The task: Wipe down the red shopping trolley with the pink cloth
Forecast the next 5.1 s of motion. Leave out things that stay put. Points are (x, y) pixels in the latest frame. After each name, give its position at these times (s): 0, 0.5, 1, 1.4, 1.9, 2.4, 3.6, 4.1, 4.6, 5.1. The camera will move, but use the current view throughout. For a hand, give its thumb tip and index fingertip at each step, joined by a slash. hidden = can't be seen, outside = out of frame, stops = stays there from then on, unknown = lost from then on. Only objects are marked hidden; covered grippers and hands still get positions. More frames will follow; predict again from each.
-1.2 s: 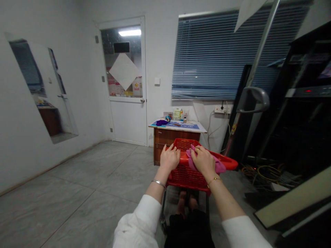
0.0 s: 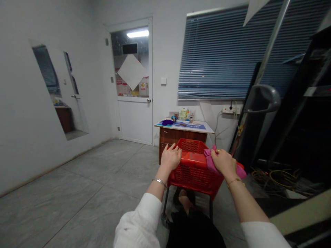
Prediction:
pink cloth: (217, 162) (212, 162) (211, 162) (205, 162) (210, 163) (210, 163) (211, 162) (210, 162) (217, 164) (207, 163)
left hand: (181, 150)/(181, 151) (181, 150)/(182, 150) (183, 151)/(183, 151) (182, 151)/(183, 152) (182, 151)/(183, 150) (184, 152)/(185, 146) (183, 152)/(185, 148) (184, 152)/(185, 148) (187, 151)/(187, 147) (188, 151)/(190, 147)
right hand: (210, 150)/(211, 155) (205, 151)/(205, 153) (205, 152)/(205, 153) (191, 151)/(192, 151) (197, 152)/(198, 150) (199, 156)/(198, 151) (194, 156)/(196, 150) (196, 155)/(197, 150) (215, 155)/(216, 154) (205, 156)/(205, 152)

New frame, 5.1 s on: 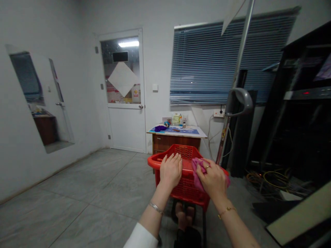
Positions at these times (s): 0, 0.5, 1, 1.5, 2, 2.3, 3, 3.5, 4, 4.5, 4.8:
pink cloth: (202, 174) (201, 172) (202, 171) (203, 171) (220, 172) (200, 168) (205, 170) (199, 167) (201, 168) (199, 171) (211, 171)
left hand: (181, 161)/(183, 156) (183, 161)/(184, 156) (187, 161)/(189, 157) (188, 161)/(188, 156) (182, 161)/(180, 155) (184, 161)/(183, 154) (182, 160)/(181, 154) (183, 160)/(183, 154) (184, 161)/(183, 154) stops
right hand: (198, 166)/(199, 161) (197, 167)/(196, 160) (199, 168)/(199, 160) (199, 168)/(198, 159) (218, 166)/(218, 162) (194, 162)/(194, 158) (202, 164)/(201, 158) (189, 163)/(188, 157) (198, 164)/(197, 158) (196, 166)/(196, 159) (206, 163)/(207, 159)

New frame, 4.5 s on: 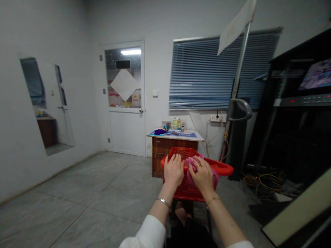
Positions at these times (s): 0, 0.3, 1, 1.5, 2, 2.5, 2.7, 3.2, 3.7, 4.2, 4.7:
pink cloth: (195, 169) (206, 169) (198, 167) (201, 169) (201, 168) (208, 169) (196, 168) (206, 170) (205, 168) (193, 170) (195, 170)
right hand: (193, 164)/(193, 158) (202, 161)/(203, 159) (191, 161)/(192, 158) (195, 160)/(197, 159) (198, 160)/(199, 159) (206, 161)/(207, 161) (189, 162)/(190, 159) (203, 161)/(203, 161) (203, 161)/(203, 160) (188, 162)/(188, 160) (189, 161)/(190, 160)

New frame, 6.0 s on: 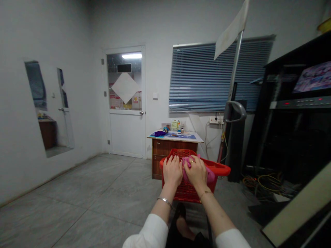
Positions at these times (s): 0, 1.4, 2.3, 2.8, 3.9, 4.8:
red shopping trolley: (186, 185) (185, 185) (189, 182) (180, 180) (184, 185) (202, 191)
pink cloth: (194, 169) (194, 169) (214, 174) (202, 176) (192, 171) (170, 159)
left hand: (181, 162)/(180, 157) (180, 162)/(180, 157) (178, 162)/(178, 158) (159, 157)/(160, 154) (169, 169)/(175, 161) (159, 167)/(157, 158)
right hand: (188, 161)/(189, 159) (189, 162)/(190, 159) (212, 164)/(212, 165) (202, 173)/(200, 167) (194, 161)/(192, 160) (168, 156)/(174, 146)

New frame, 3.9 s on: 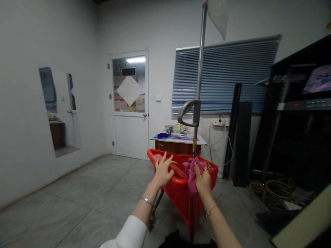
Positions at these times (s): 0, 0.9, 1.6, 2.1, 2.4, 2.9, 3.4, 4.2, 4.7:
red shopping trolley: (185, 187) (204, 194) (205, 197) (203, 194) (201, 193) (202, 194) (202, 194) (200, 198) (200, 198)
pink cloth: (193, 174) (172, 161) (171, 162) (173, 159) (175, 145) (174, 158) (173, 159) (170, 158) (172, 154)
left hand: (171, 171)/(176, 163) (161, 169)/(159, 160) (161, 168)/(160, 160) (164, 174)/(162, 161) (166, 175)/(164, 162) (167, 175)/(165, 162) (166, 176)/(164, 161) (164, 179)/(161, 164) (164, 180)/(161, 165)
right hand: (196, 164)/(194, 162) (170, 158)/(176, 148) (170, 159)/(176, 148) (171, 155)/(176, 145) (173, 143)/(178, 135) (173, 153)/(176, 149) (172, 153)/(175, 151) (169, 157)/(173, 145) (170, 157)/(171, 145)

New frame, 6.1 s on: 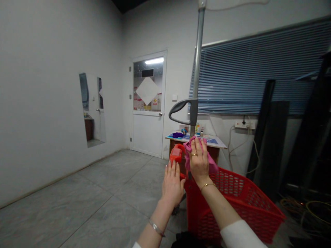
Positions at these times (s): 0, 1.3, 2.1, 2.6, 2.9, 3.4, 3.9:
pink cloth: (193, 150) (194, 145) (193, 168) (195, 161) (196, 176) (202, 183) (209, 185)
left hand: (183, 178)/(180, 163) (184, 179)/(181, 165) (184, 178)/(182, 164) (184, 177)/(183, 164) (184, 176)/(182, 164) (184, 175)/(182, 163) (182, 170)/(180, 160)
right hand: (190, 152)/(192, 139) (192, 148)/(195, 136) (192, 169)/(195, 157) (195, 160)/(197, 148) (196, 175)/(198, 165) (201, 196)/(197, 187) (210, 190)/(207, 178)

